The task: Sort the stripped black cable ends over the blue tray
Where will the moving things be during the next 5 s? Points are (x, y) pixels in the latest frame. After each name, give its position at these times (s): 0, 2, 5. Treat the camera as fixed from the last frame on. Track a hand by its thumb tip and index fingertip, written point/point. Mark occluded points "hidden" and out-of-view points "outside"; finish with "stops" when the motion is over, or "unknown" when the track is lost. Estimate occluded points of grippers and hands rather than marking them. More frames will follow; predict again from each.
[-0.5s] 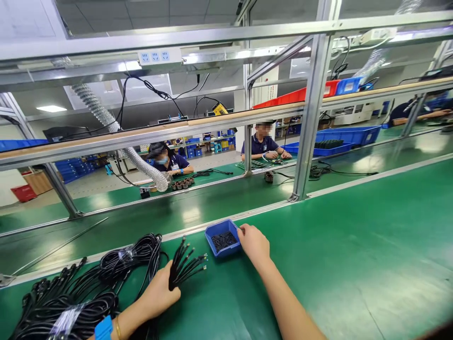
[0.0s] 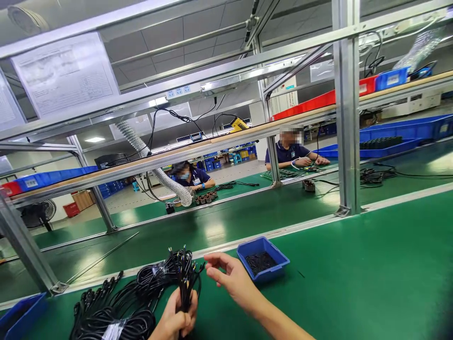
tied bundle of black cables: (160, 273) (140, 266) (165, 234)
left hand: (193, 315)/(188, 306) (186, 298)/(197, 310) (108, 239)/(107, 253)
right hand: (205, 272)/(203, 263) (205, 287)/(210, 284) (208, 209)/(209, 205)

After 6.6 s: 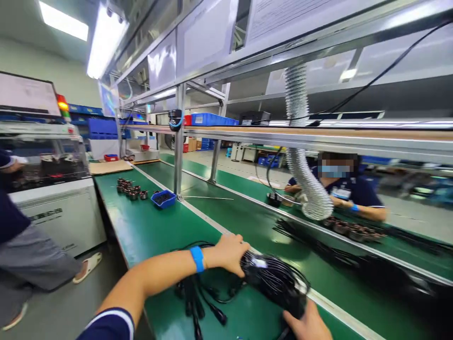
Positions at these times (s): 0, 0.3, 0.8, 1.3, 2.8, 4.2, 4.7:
tied bundle of black cables: (255, 267) (210, 243) (195, 258) (196, 258) (205, 266) stops
black cable with stripped end: hidden hidden hidden hidden (344, 326) outside outside
left hand: (248, 279)/(251, 252) (206, 250)/(220, 236) (181, 247)/(193, 254) (267, 335)/(281, 336) outside outside outside

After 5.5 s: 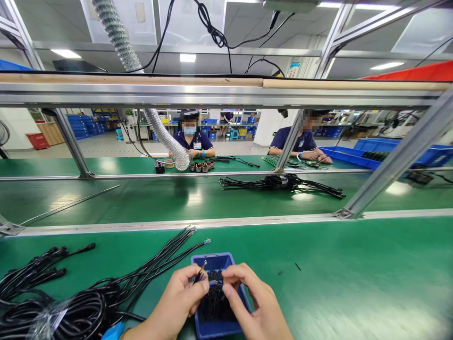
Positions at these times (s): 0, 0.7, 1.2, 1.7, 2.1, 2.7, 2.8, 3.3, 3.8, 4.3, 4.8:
black cable with stripped end: (200, 275) (198, 277) (198, 281) (200, 286) (201, 280) (203, 284) stops
left hand: (213, 279)/(207, 287) (217, 284)/(205, 291) (218, 286)/(207, 290) (221, 294)/(211, 294) (217, 285)/(210, 291) (219, 288)/(210, 302) (218, 286)/(209, 298) (218, 287)/(211, 297) (218, 286)/(210, 298) (217, 289)/(212, 300) (220, 290)/(211, 298)
right hand: (228, 284)/(222, 278) (227, 287)/(221, 284) (226, 292)/(222, 288) (225, 285)/(220, 279) (220, 281)/(217, 290) (226, 281)/(224, 283) (223, 286)/(220, 288) (230, 273)/(219, 267) (227, 278)/(219, 264) (230, 292)/(214, 275) (224, 299)/(210, 273)

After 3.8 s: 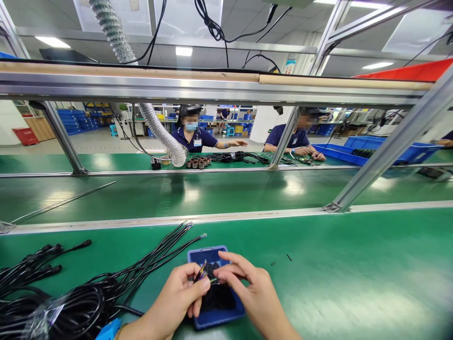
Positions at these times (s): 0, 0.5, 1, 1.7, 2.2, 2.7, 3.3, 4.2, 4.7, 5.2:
black cable with stripped end: (200, 275) (200, 276) (198, 277) (199, 299) (190, 267) (200, 270) stops
left hand: (214, 277)/(206, 288) (213, 280)/(208, 290) (216, 281)/(207, 289) (214, 317)/(206, 312) (198, 273)/(196, 282) (207, 277)/(202, 280) (208, 278)/(202, 284) stops
right hand: (222, 270)/(215, 257) (226, 282)/(210, 267) (220, 288)/(207, 265) outside (207, 284)/(206, 283) (216, 266)/(213, 279) (217, 270)/(214, 281) (218, 270)/(213, 270) (218, 269)/(213, 270) (214, 271)/(207, 272)

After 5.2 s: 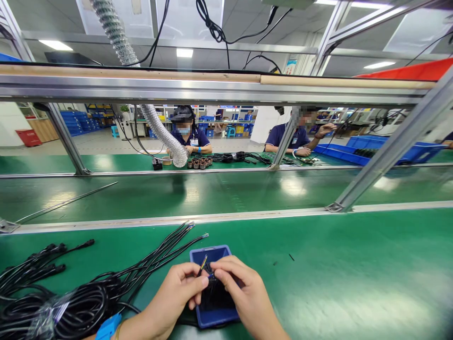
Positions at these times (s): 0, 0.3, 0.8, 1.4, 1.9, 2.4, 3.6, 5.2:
black cable with stripped end: (201, 270) (200, 270) (202, 270) (199, 284) (203, 270) (206, 275) (209, 277) (204, 278)
left hand: (213, 277)/(208, 284) (212, 276)/(207, 288) (211, 280)/(202, 279) (215, 293)/(202, 291) (207, 268)/(204, 279) (208, 274)/(204, 282) (213, 277)/(207, 286) (213, 279)/(205, 284)
right hand: (216, 269)/(209, 271) (221, 270)/(211, 264) (217, 278)/(210, 275) (219, 311)/(220, 323) (212, 280)/(206, 284) (222, 266)/(217, 265) (218, 274)/(216, 276) (221, 282)/(208, 275)

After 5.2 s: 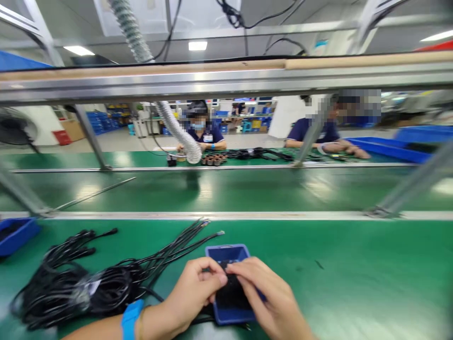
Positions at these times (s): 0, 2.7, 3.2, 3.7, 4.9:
black cable with stripped end: hidden hidden hidden (215, 227) (224, 252)
left hand: (232, 276)/(223, 279) (302, 239)/(295, 236) (311, 251)/(310, 253) (211, 233)/(213, 230) (241, 266)/(227, 257)

